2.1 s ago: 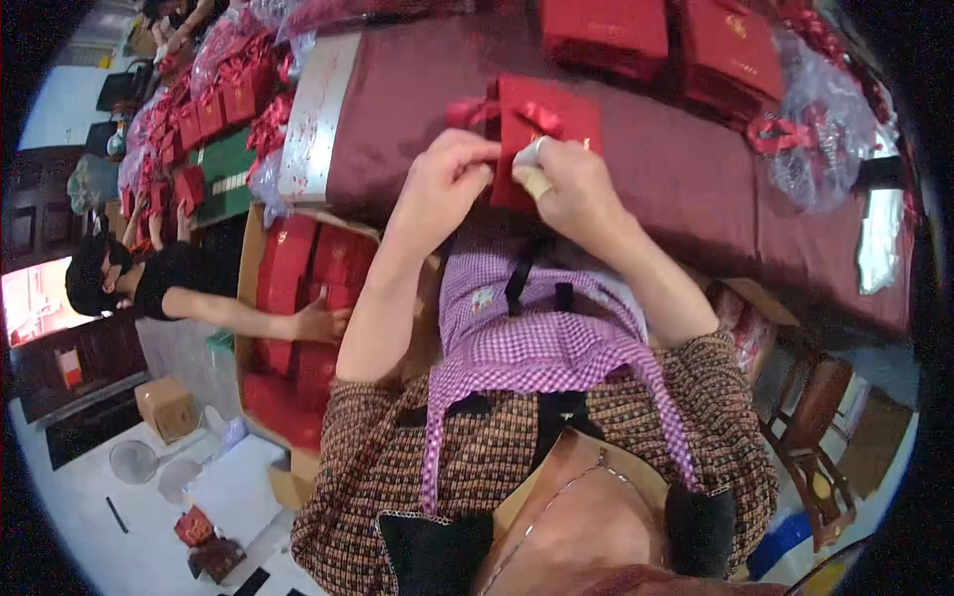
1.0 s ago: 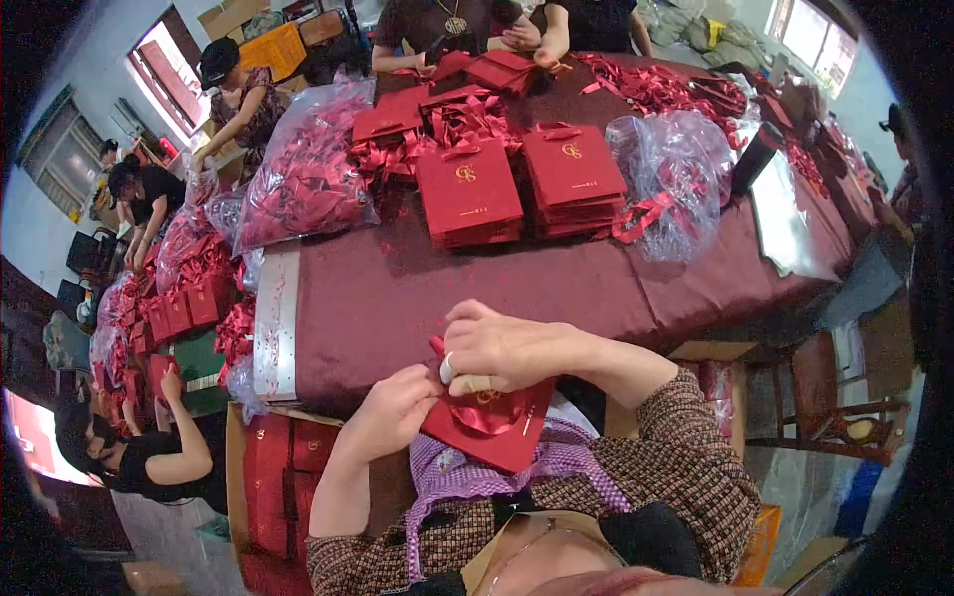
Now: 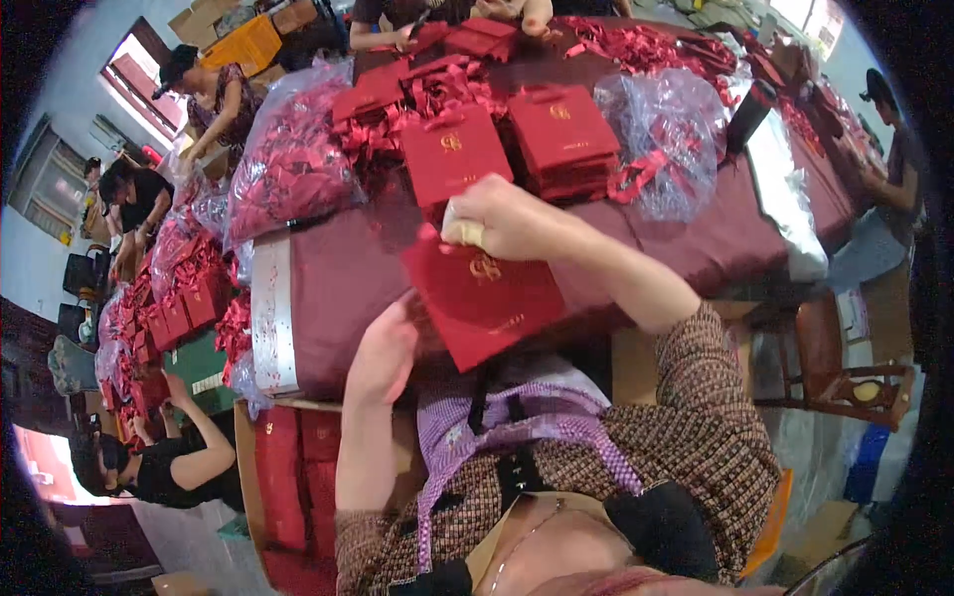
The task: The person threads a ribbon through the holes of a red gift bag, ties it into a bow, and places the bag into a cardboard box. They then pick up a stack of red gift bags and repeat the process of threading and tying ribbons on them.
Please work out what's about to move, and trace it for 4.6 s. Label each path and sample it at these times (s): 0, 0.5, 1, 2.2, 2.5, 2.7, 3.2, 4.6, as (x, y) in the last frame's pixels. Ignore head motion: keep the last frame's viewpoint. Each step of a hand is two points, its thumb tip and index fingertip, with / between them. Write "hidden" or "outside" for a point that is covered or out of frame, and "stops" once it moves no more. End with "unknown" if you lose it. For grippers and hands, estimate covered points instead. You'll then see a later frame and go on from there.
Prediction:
red gift bag with ribbon handles: (486, 292) (451, 274) (468, 291) (497, 370) (491, 340) (478, 332) (484, 321) (458, 169)
left hand: (413, 314)/(425, 286) (413, 280)/(429, 260) (389, 238)/(427, 240) (421, 286)/(411, 312) (394, 283)/(393, 274) (403, 364)/(419, 271) (416, 347)/(429, 298) (442, 167)/(439, 147)
right hand: (451, 235)/(453, 236) (514, 318)/(459, 269) (526, 315)/(481, 304) (565, 372)/(516, 376) (567, 338)/(509, 337) (553, 315)/(491, 322) (541, 303)/(505, 304) (469, 199)/(465, 175)

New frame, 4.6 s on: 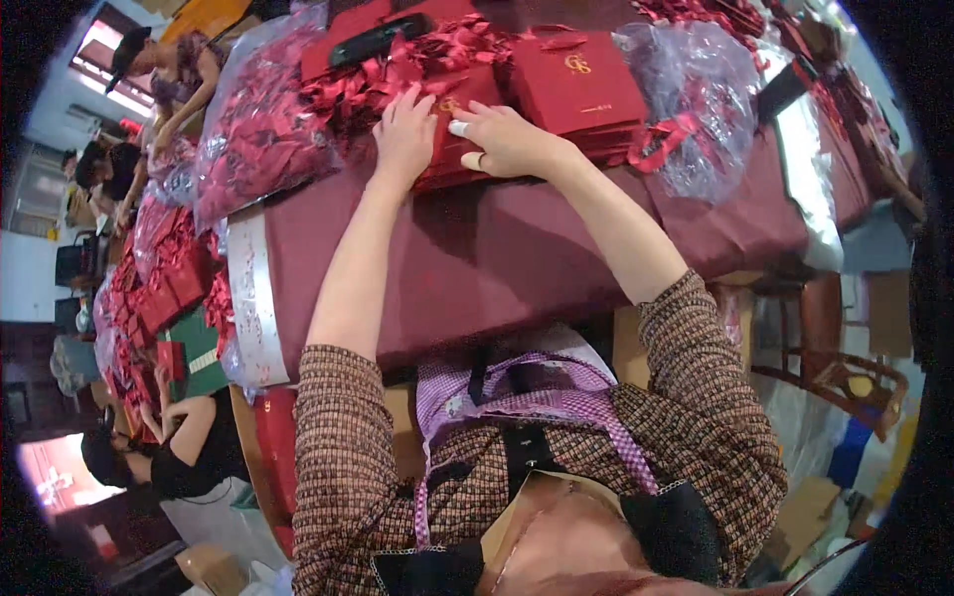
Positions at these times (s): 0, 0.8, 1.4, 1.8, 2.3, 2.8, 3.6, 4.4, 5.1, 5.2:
stack of red gift bags with ribbons: (452, 145) (434, 148) (369, 222) (364, 228) (386, 237) (377, 236) (400, 213) (342, 174) (440, 213) (437, 212)
left hand: (433, 120)/(428, 96) (419, 117)/(419, 118) (333, 191)/(331, 170) (333, 196)/(315, 170) (362, 221)/(351, 193) (361, 216)/(347, 189) (351, 152)/(354, 148) (314, 156)/(327, 127) (380, 178)/(378, 168) (377, 174)/(382, 166)
right hand: (466, 159)/(460, 129) (465, 158)/(450, 129) (440, 142)/(429, 127) (406, 201)/(430, 105) (453, 249)/(449, 142) (438, 210)/(428, 169) (404, 139)/(408, 140) (423, 122)/(415, 66) (434, 184)/(426, 127) (432, 175)/(423, 120)

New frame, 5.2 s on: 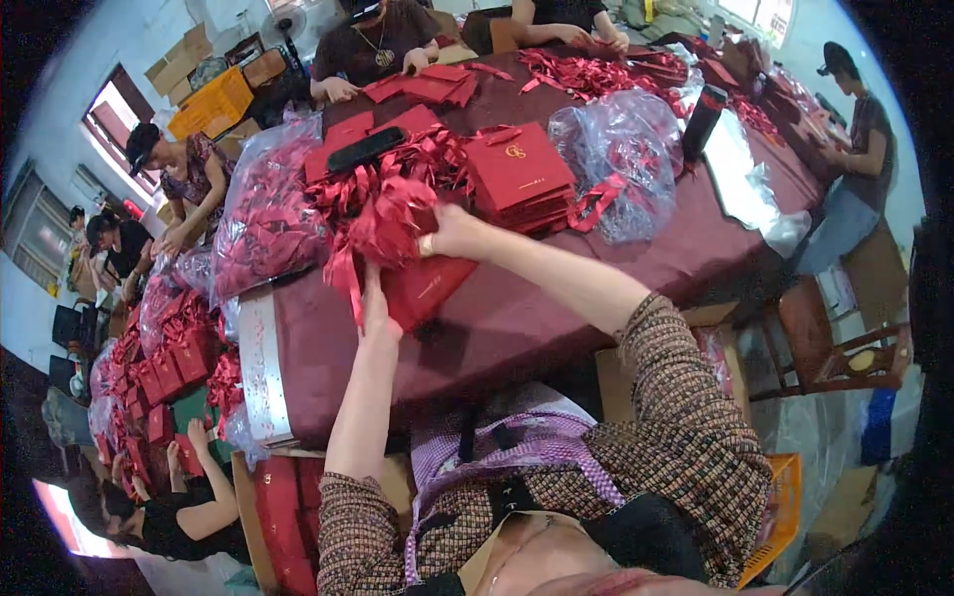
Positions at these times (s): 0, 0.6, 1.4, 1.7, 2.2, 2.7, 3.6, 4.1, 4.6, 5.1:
stack of red gift bags with ribbons: (413, 261) (377, 263) (383, 227) (387, 228) (403, 208) (415, 223) (419, 226) (421, 225) (425, 212) (425, 212)
left hand: (369, 257)/(372, 254) (464, 310)/(460, 291) (314, 248)/(343, 254) (356, 226)/(368, 224) (380, 209)/(378, 207) (382, 204)/(368, 222) (420, 204)/(409, 183) (419, 208)/(405, 182) (411, 168)/(394, 140) (478, 160)/(475, 173)
right hand: (411, 252)/(402, 212) (397, 244)/(386, 216) (386, 198)/(390, 196) (394, 199)/(397, 201) (407, 190)/(404, 190) (423, 210)/(422, 212) (428, 199)/(429, 207) (477, 184)/(484, 153) (537, 138)/(552, 145) (522, 158)/(543, 171)

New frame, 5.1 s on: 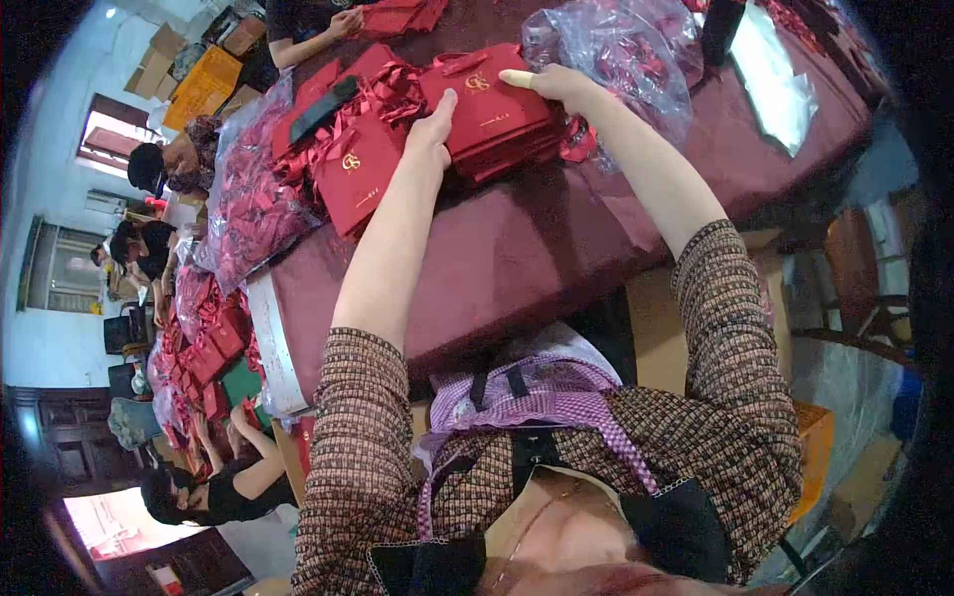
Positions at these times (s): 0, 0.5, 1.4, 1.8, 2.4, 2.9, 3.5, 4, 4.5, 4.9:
stack of red gift bags with ribbons: (492, 110) (499, 114) (528, 145) (534, 147) (537, 158) (539, 160) (520, 148) (521, 133) (539, 169) (542, 133)
left hand: (447, 89)/(452, 102) (465, 93)/(470, 100) (505, 194)/(479, 145) (518, 188)/(493, 142) (494, 220)/(495, 175) (511, 186)/(505, 155) (480, 167)/(505, 155) (497, 166)/(463, 116) (506, 191)/(495, 165) (512, 131)/(521, 131)
right hand: (499, 78)/(535, 85) (514, 86)/(523, 97) (569, 173)/(569, 121) (569, 174)/(571, 125) (589, 192)/(589, 147) (573, 177)/(570, 145) (596, 108)/(565, 120) (580, 164)/(569, 99) (602, 156)/(575, 149) (561, 98)/(560, 111)

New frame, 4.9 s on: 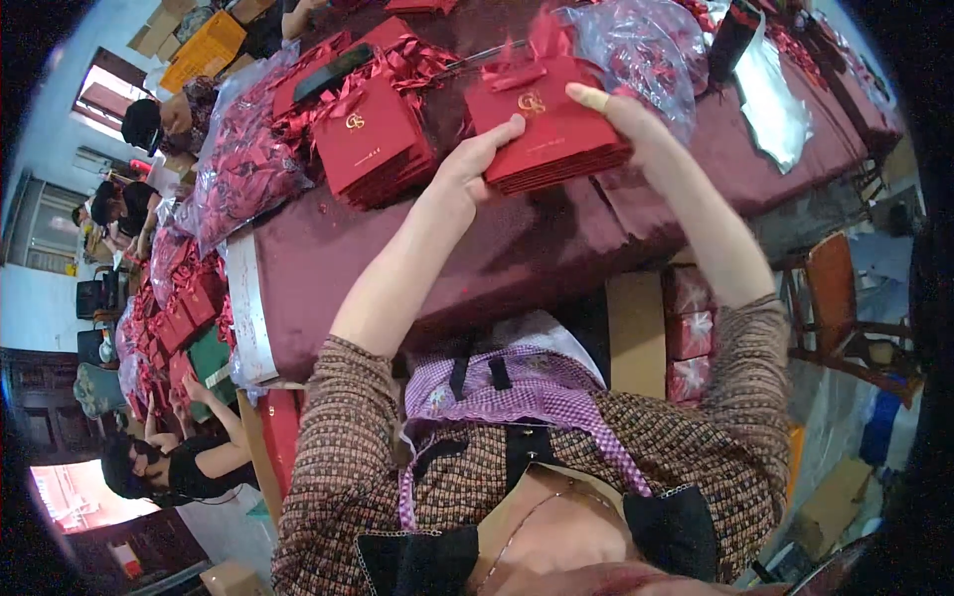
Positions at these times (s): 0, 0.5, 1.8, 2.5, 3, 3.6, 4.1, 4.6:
stack of red gift bags with ribbons: (546, 124) (543, 111) (500, 73) (504, 65) (512, 111) (451, 138) stops
left hand: (516, 118)/(524, 121) (503, 95)/(513, 100) (492, 88)/(440, 90) unknown
right hand: (570, 92)/(565, 107) (566, 80)/(560, 92) (518, 69)/(517, 70) (529, 62)/(536, 56) (519, 72)/(508, 63) (545, 15)/(529, 5) (456, 224)/(430, 219) (457, 238)/(441, 235)

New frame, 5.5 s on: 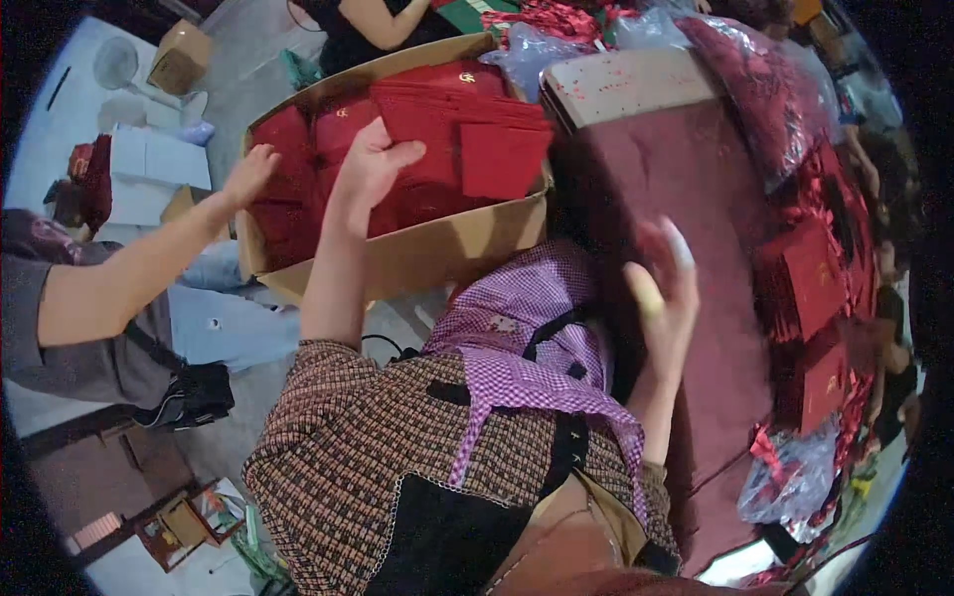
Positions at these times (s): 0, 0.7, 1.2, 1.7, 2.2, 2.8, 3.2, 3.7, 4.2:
bundle of flat red gift bags: (462, 137) (569, 197) (700, 255) (692, 267) (700, 270) (699, 305) (700, 316) (687, 251) (670, 172)
bundle of flat red gift bags: (280, 137) (280, 137) (280, 137) (280, 137) (282, 156) (637, 179) (671, 227) (678, 241) (659, 171)
left hand: (423, 146)/(426, 115) (525, 200)/(538, 159) (456, 183)/(446, 166) (359, 189)/(343, 166) (312, 134)/(305, 121) (617, 134)/(624, 125) (667, 196)/(673, 191) (664, 233)/(676, 197) (654, 142)/(680, 168)
right hand: (631, 267)/(666, 224) (567, 245)/(607, 196) (716, 281)/(734, 256) (704, 299)/(727, 276) (713, 300)/(727, 278) (710, 340)/(718, 323) (707, 347)/(712, 331) (684, 279)/(702, 275) (623, 233)/(695, 207)

